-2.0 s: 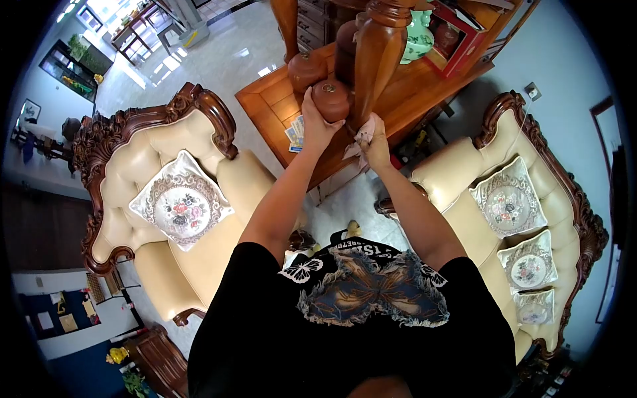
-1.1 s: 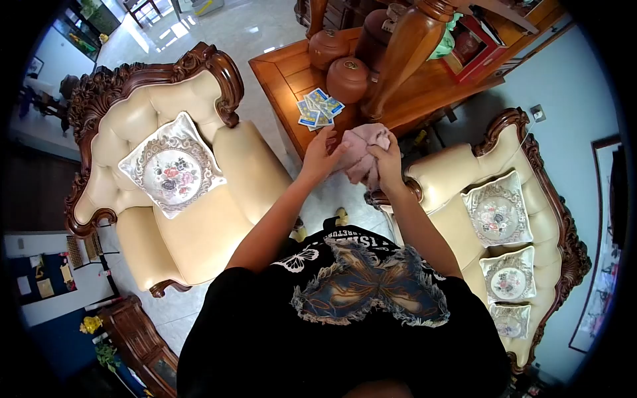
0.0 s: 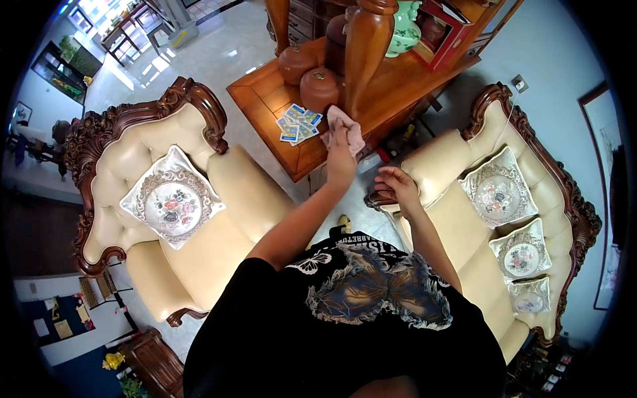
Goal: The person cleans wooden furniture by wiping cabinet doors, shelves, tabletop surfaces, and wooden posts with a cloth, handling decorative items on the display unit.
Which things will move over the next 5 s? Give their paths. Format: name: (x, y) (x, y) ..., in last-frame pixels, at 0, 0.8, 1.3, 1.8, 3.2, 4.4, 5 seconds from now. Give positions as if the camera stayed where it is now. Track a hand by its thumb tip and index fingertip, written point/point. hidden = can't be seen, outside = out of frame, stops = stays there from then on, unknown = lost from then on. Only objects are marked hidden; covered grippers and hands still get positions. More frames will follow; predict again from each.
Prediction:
pink cleaning cloth: (344, 129) outside outside hidden hidden hidden hidden
right hand: (385, 177)/(380, 170) (389, 104)/(385, 92) (368, 86)/(379, 61) (366, 80)/(376, 54) (355, 82)/(372, 51) stops

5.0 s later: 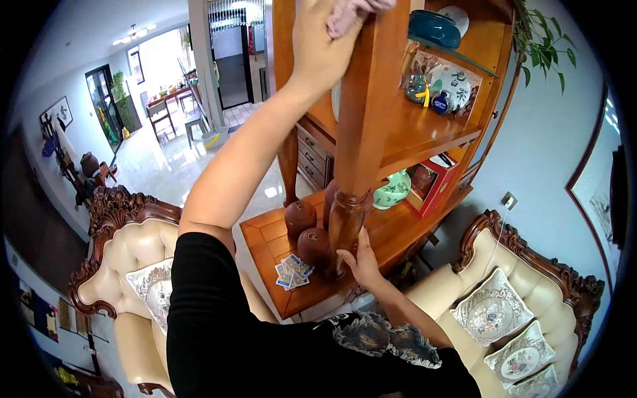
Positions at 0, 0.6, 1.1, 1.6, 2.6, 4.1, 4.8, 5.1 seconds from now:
pink cleaning cloth: (353, 12) (346, 151) (279, 116) (324, 150) (325, 212) (350, 208) (353, 212) (340, 246)
left hand: (346, 2)/outside (363, 177)/(370, 150) (285, 124)/(278, 106) (329, 162)/(321, 139) (323, 201)/(337, 189) (370, 206)/(345, 177) (371, 211)/(336, 187) (361, 242)/(325, 221)
right hand: (339, 250)/(358, 222) (340, 249)/(358, 222) (340, 250)/(361, 226) (341, 251)/(360, 225) (342, 252)/(361, 230) (342, 251)/(358, 231) (344, 253)/(353, 233) (355, 264)/(352, 239)

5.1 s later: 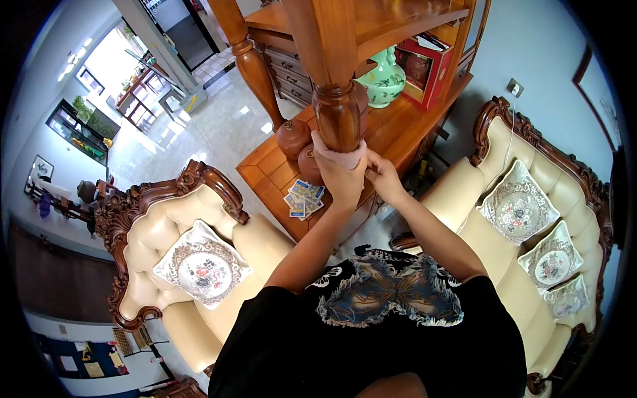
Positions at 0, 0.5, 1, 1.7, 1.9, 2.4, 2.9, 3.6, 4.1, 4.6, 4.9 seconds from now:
pink cleaning cloth: (340, 156) (309, 139) (246, 57) (249, 67) (257, 83) (268, 111) (226, 132) (386, 193) (426, 204) (417, 194) (382, 161)
left hand: (363, 145)/(314, 132) (303, 131)/(289, 114) (253, 38)/(219, 39) (259, 54)/(228, 47) (265, 73)/(237, 66) (243, 101)/(258, 93) (188, 127)/(207, 97) (375, 156)/(407, 162) (413, 186)/(412, 185) (385, 199)/(386, 187) (358, 214)/(360, 207)
right hand: (364, 173)/(354, 145) (366, 176)/(354, 146) (366, 178)/(356, 149) (357, 173)/(352, 150) (355, 174)/(353, 149) (355, 175)/(357, 148) (378, 166)/(372, 144) (402, 184)/(389, 178) (463, 193)/(441, 191) (418, 187)/(412, 180) (367, 180)/(365, 160)

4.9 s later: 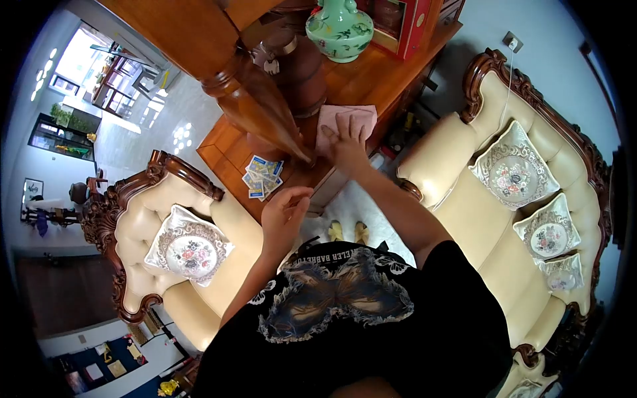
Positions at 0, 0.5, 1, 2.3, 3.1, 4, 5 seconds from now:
pink cleaning cloth: (346, 125) (380, 87) (387, 80) (346, 119) (372, 79) (377, 76) (346, 79)
left hand: (307, 201)/(310, 192) (270, 211)/(275, 206) (296, 192)/(299, 186) (337, 182)/(337, 176) (324, 192)/(322, 185) (310, 208)/(309, 203) (317, 205)/(316, 201)
right hand: (330, 149)/(326, 127) (358, 101)/(361, 82) (371, 99)/(369, 81) (343, 150)/(332, 136) (361, 97)/(353, 82) (304, 116)/(323, 71) (326, 88)/(321, 70)

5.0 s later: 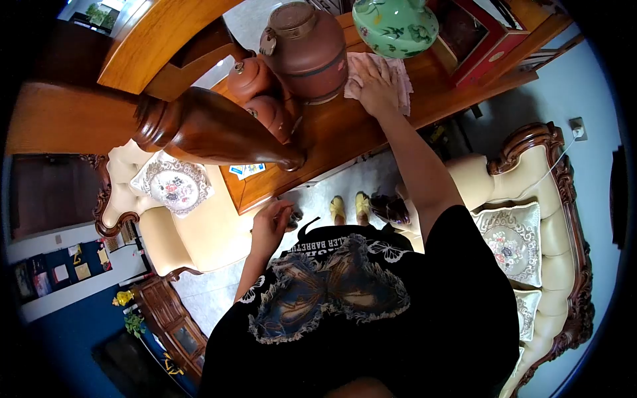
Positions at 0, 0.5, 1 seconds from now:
pink cleaning cloth: (379, 82) (340, 146) (447, 114)
left hand: (288, 210)/(290, 204) (286, 217)/(288, 212) (355, 175)/(360, 170)
right hand: (353, 81)/(357, 59) (321, 170)/(315, 155) (423, 110)/(432, 96)

